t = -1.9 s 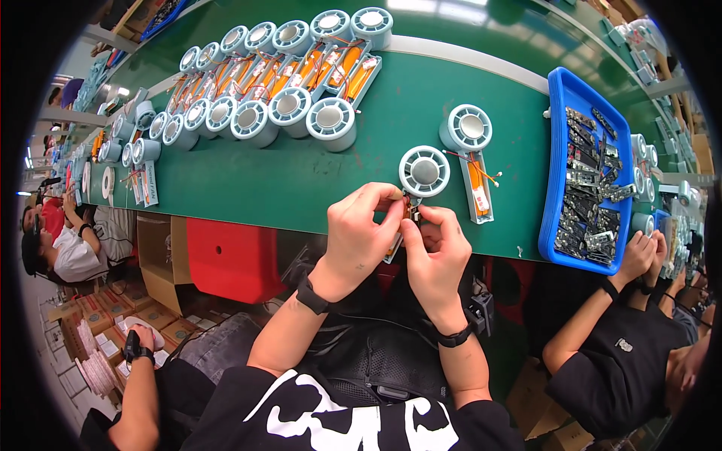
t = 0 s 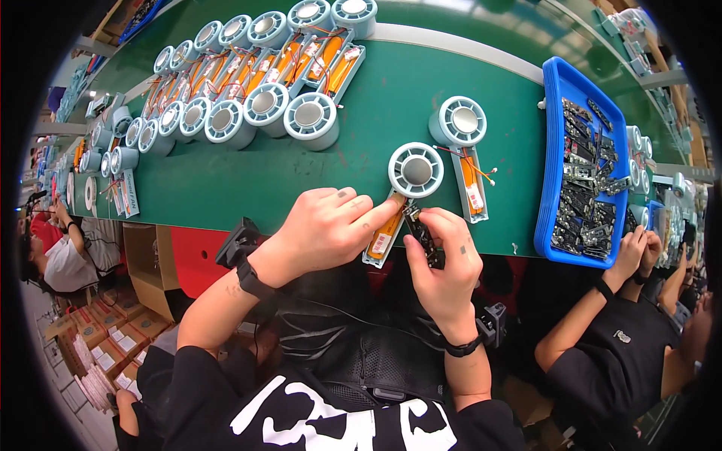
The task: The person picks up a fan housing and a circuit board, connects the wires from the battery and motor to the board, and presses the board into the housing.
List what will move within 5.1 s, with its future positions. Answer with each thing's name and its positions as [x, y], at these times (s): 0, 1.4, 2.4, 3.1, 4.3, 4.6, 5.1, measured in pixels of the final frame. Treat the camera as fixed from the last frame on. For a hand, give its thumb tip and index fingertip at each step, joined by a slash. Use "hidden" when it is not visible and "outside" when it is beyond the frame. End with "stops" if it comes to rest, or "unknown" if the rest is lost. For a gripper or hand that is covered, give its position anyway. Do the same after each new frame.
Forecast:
black circuit board: [423, 235] [439, 238] [426, 223] [423, 218] [446, 219] [449, 221] [443, 213]
left hand: [370, 226]/[397, 197] [379, 220]/[415, 198] [402, 207]/[396, 196] [395, 197]/[390, 188] [404, 212]/[415, 190] [403, 217]/[424, 190] [408, 227]/[423, 195]
right hand: [409, 238]/[421, 218] [429, 236]/[438, 214] [417, 224]/[426, 202] [415, 214]/[422, 194] [437, 218]/[443, 198] [438, 220]/[445, 200] [435, 216]/[442, 193]

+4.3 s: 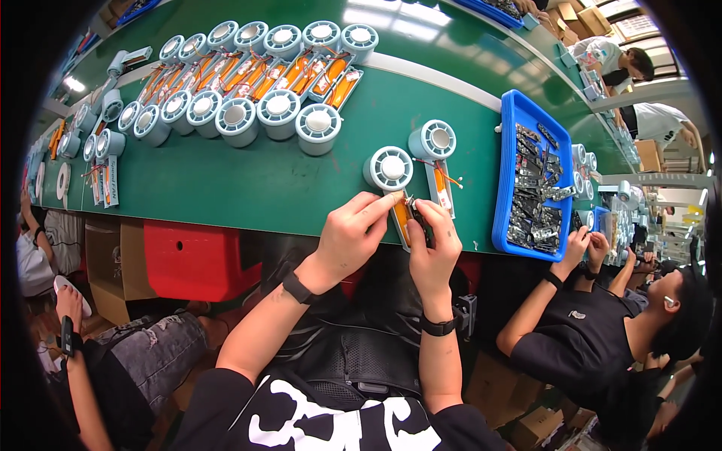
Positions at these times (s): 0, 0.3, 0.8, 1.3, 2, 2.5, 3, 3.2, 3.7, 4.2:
light blue fan housing with battery: [394, 188] [394, 188] [393, 187] [395, 188] [392, 182] [391, 181] [400, 176] [404, 166] [481, 46] [468, 39]
black circuit board: [420, 220] [422, 221] [417, 214] [411, 218] [393, 202] [393, 201] hidden hidden hidden hidden
left hand: [384, 214]/[396, 195] [382, 218]/[403, 194] [386, 227]/[401, 199] [371, 222]/[375, 214] [371, 221]/[367, 215] [369, 212]/[363, 208] [363, 192]/[351, 189] [367, 195]/[354, 190] [380, 196]/[370, 188] [376, 198]/[364, 195]
right hand: [411, 220]/[418, 202] [412, 221]/[420, 203] [410, 218]/[417, 198] [402, 211]/[408, 194] [393, 217]/[399, 194] [385, 208]/[413, 179] [397, 205]/[415, 186] [410, 197]/[427, 171] [471, 60]/[486, 58] [465, 53]/[483, 48]

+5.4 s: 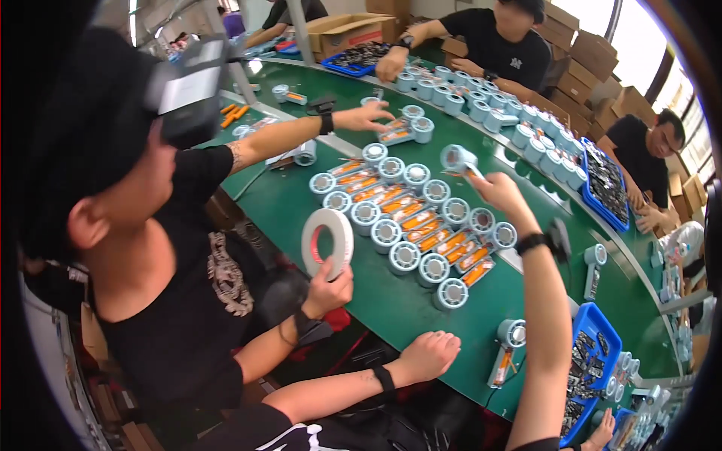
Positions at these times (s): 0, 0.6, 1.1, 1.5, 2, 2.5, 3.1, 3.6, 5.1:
light blue fan housing with battery: [464, 163] [493, 335] [473, 332] [479, 334] [474, 331] stops
black circuit board: hidden hidden hidden hidden hidden hidden [549, 397] [549, 392] [556, 412]
left hand: [454, 350]/[448, 346] [452, 342]/[447, 337] [450, 341]/[447, 339] [445, 342]/[446, 337] [445, 341]/[447, 339] [446, 342]/[448, 340] [447, 341]/[450, 338] [448, 340]/[449, 337] [459, 366]/[457, 348]
right hand: [464, 180]/[478, 194] [470, 335]/[467, 334] [463, 336]/[458, 335] [467, 340]/[475, 329] [464, 345]/[472, 337] [545, 396]/[550, 396] [542, 396]/[548, 394] [543, 392]/[549, 388] [557, 413]/[560, 408]

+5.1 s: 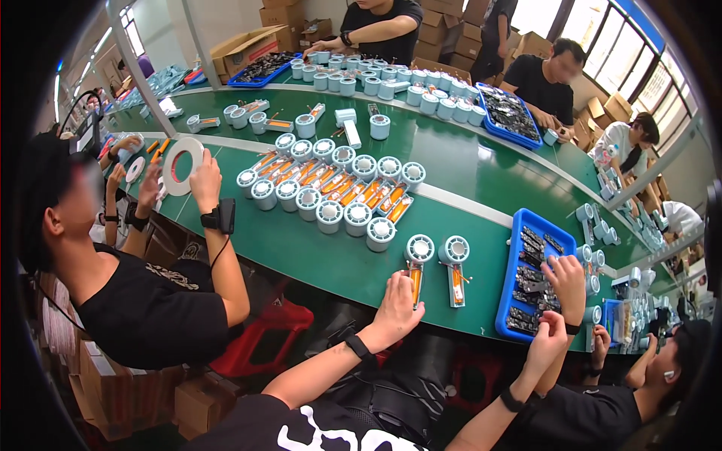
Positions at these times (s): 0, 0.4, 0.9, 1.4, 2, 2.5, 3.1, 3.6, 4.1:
light blue fan housing with battery: [417, 264] [427, 275] stops
black circuit board: [539, 319] [467, 338] [408, 356] [382, 351] [395, 353] [365, 298] [386, 301] [396, 294] [399, 289]
left hand: [423, 305]/[413, 287] [427, 318]/[416, 301] [416, 367]/[415, 355] [391, 360]/[395, 351] [387, 360]/[397, 365] [365, 300]/[377, 295] [396, 281]/[403, 275] [399, 278]/[407, 268] [401, 285]/[410, 271]
right hand: [541, 320]/[541, 314] [472, 344]/[479, 341] [411, 352]/[417, 348] [394, 355]/[396, 348] [400, 355]/[401, 353] [433, 322]/[436, 330] [424, 290]/[426, 282] [415, 286]/[418, 277] [413, 286]/[416, 277]

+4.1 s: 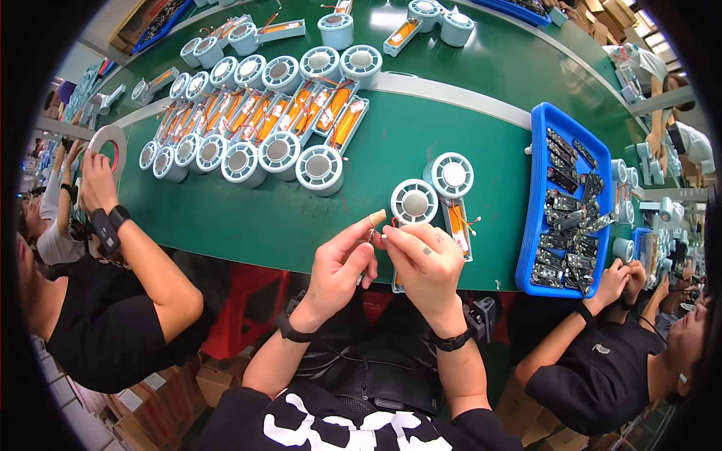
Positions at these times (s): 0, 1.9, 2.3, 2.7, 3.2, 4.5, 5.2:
black circuit board: [368, 248] [353, 248] [387, 228] [387, 228] [386, 232] [383, 232] [387, 238]
left hand: [369, 244]/[382, 214] [346, 254]/[348, 247] [385, 237]/[396, 201] [378, 235]/[393, 210] [377, 236]/[392, 214] [379, 238]/[391, 215] [378, 243]/[395, 225]
right hand: [389, 239]/[390, 228] [426, 245]/[427, 231] [413, 229]/[413, 210] [406, 230]/[406, 220] [400, 232]/[401, 226] [399, 233]/[398, 226] [398, 240]/[405, 233]

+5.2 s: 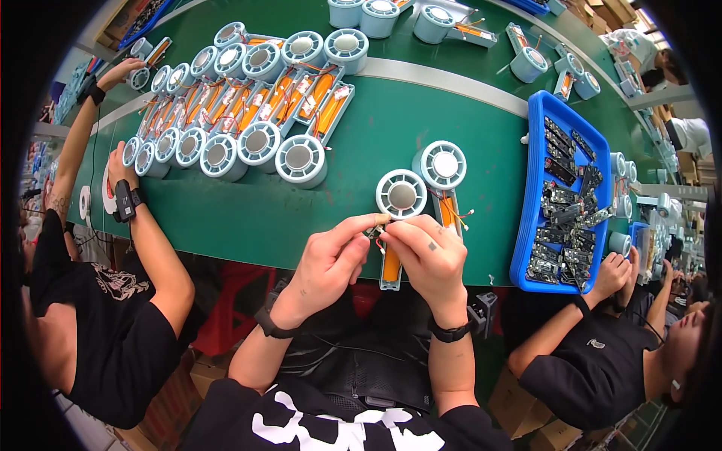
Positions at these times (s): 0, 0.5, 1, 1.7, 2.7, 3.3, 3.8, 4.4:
light blue fan housing with battery: [240, 36] [240, 36] [240, 36] [240, 36] [342, 21] [382, 77] [372, 97] [372, 97]
light blue fan housing with battery: [347, 11] [347, 11] [347, 11] [347, 11] [347, 11] [347, 11] [510, 46] [394, 136]
left hand: [364, 237]/[382, 218] [366, 241]/[390, 221] [367, 242]/[391, 221] [363, 237]/[372, 221] [368, 235]/[379, 223] [363, 235]/[375, 225] [361, 236]/[372, 225] [391, 241]/[383, 196]
right hand: [385, 234]/[392, 226] [387, 238]/[393, 234] [385, 239]/[392, 233] [395, 99]/[415, 65] [364, 31]/[350, 0] [378, 66]/[404, 56] [499, 49]/[496, 27] [405, 157]/[389, 99]

